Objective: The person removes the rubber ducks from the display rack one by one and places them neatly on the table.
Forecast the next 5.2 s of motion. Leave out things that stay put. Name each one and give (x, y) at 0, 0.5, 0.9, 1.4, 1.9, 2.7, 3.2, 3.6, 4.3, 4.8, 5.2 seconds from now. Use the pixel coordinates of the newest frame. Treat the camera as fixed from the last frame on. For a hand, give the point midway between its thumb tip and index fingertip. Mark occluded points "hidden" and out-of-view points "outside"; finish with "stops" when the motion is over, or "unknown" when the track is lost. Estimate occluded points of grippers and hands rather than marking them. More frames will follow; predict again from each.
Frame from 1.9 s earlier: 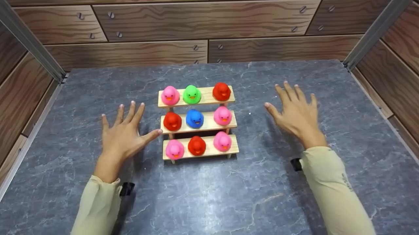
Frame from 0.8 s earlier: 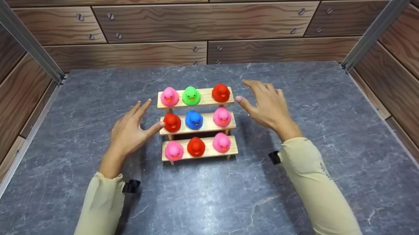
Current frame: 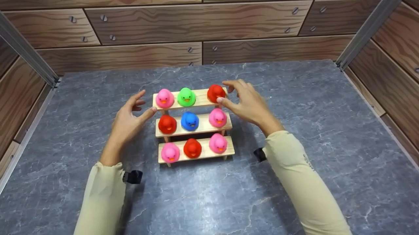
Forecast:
red rubber duck: (216, 94) (216, 94) (215, 94) (216, 94) (228, 91) (249, 101) (249, 110) (248, 113) (246, 117) stops
right hand: (226, 96) (222, 98) (222, 98) (224, 98) (236, 95) (256, 107) (256, 115) (256, 118) (254, 121) (253, 121) (254, 111)

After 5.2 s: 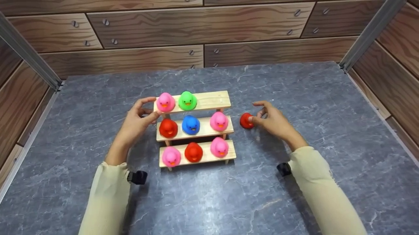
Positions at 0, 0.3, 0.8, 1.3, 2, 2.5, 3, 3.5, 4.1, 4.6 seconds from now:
right hand: (256, 114) (253, 109) (243, 98) (216, 89) (204, 87) (202, 91) (200, 95) (193, 100) (193, 104) (199, 101)

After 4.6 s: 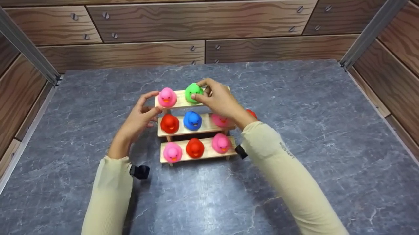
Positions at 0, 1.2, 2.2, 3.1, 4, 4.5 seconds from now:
green rubber duck: (194, 93) (227, 83) (252, 93) (260, 107) (266, 115) (264, 116)
right hand: (201, 96) (234, 87) (259, 97) (267, 110) (272, 118) (271, 120)

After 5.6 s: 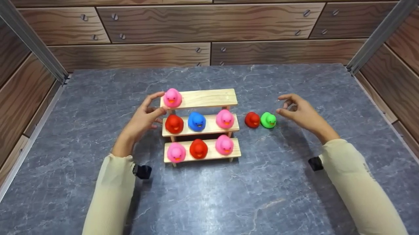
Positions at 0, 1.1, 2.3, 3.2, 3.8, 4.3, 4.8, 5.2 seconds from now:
right hand: (280, 108) (255, 85) (200, 87) (188, 95) (185, 96) (179, 100) stops

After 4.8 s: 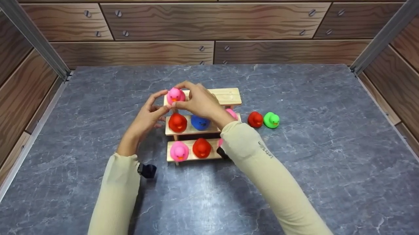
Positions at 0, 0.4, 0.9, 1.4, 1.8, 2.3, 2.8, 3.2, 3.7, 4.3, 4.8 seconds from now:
pink rubber duck: (175, 97) (176, 97) (191, 87) (212, 84) (228, 84) (241, 85) (258, 87) (270, 89) (285, 93) (291, 102) (294, 112)
right hand: (181, 101) (182, 101) (196, 93) (217, 90) (233, 90) (247, 91) (262, 93) (275, 95) (290, 99) (295, 108) (299, 117)

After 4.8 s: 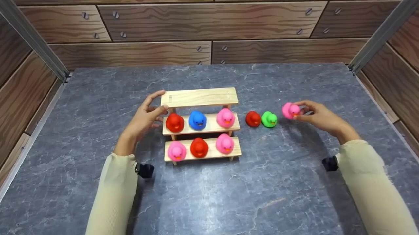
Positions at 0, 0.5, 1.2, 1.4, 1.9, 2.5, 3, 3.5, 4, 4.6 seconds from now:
pink rubber duck: (291, 111) (290, 117) (285, 119) stops
right hand: (296, 116) (295, 121) (292, 123) (291, 124) (290, 124) (299, 119) (294, 121) (280, 125) (262, 130) (251, 126)

